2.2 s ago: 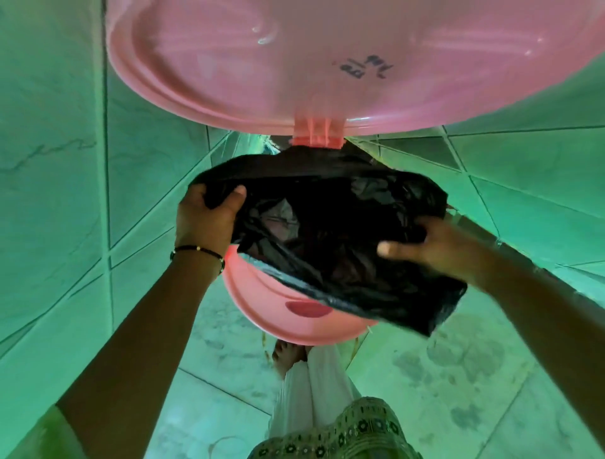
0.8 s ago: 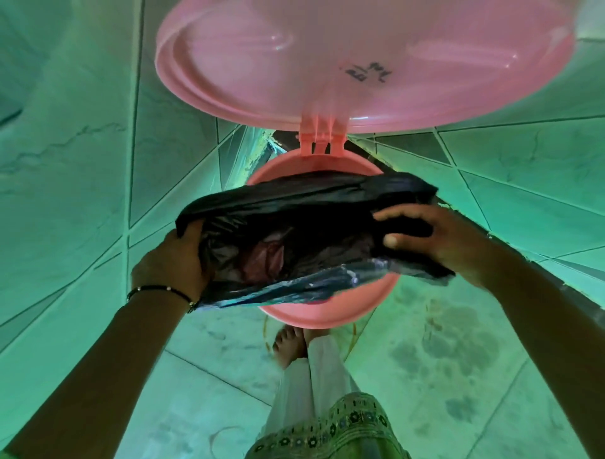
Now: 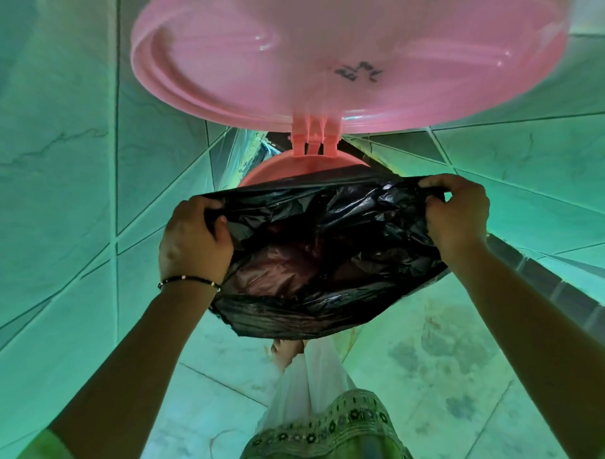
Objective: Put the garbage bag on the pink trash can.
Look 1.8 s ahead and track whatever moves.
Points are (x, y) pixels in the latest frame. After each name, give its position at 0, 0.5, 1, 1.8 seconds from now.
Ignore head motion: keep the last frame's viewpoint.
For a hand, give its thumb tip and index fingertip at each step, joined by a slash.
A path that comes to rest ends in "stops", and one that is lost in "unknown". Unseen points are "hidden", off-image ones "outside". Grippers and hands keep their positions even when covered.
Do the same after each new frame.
black garbage bag: (321, 254) (316, 213) (315, 230) (314, 237)
left hand: (216, 218)/(214, 205) (218, 189)/(228, 174) (220, 271)/(214, 230) (250, 307)/(249, 321)
right hand: (437, 199)/(420, 180) (396, 173)/(381, 142) (406, 245)/(408, 208) (406, 286)/(397, 287)

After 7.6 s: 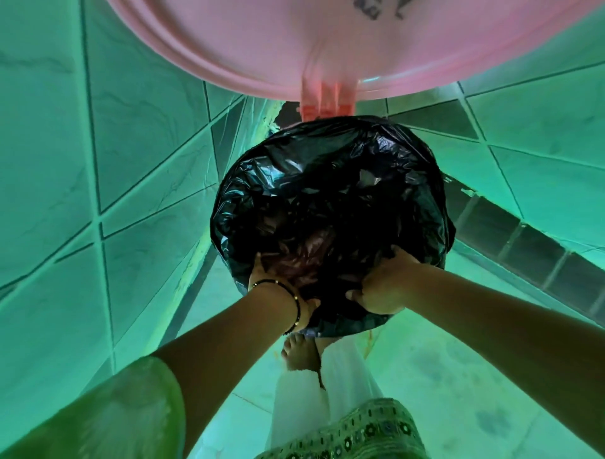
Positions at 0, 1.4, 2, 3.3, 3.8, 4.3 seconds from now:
black garbage bag: (331, 225) (327, 225) (324, 226) (334, 249) hidden hidden
pink trash can lid: (345, 40) (345, 40) (345, 40) (356, 41) (331, 215) (319, 217)
left hand: (320, 291)/(323, 265) (240, 149)/(231, 170) (250, 284)/(264, 281) unknown
right hand: (354, 289)/(356, 273) (402, 160)/(399, 166) (410, 263)/(410, 261) outside (428, 289)/(449, 242) (369, 322)/(377, 313)

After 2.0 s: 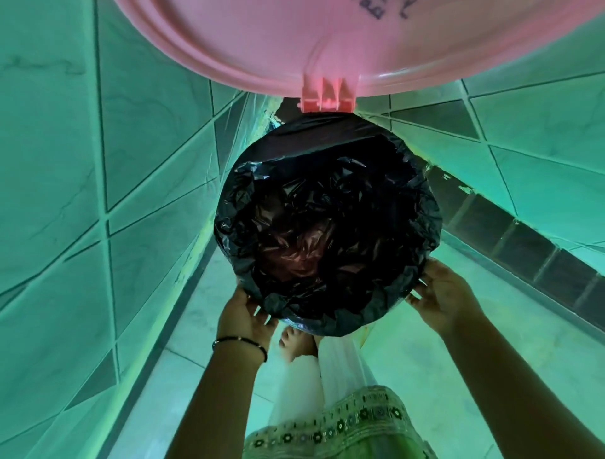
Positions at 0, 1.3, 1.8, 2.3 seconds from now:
black garbage bag: (327, 224) (348, 257) hidden hidden
pink trash can lid: (348, 38) (363, 38) (333, 212) (320, 213)
right hand: (408, 260)/(408, 258) outside (430, 290)/(451, 245) (369, 317)/(376, 309)

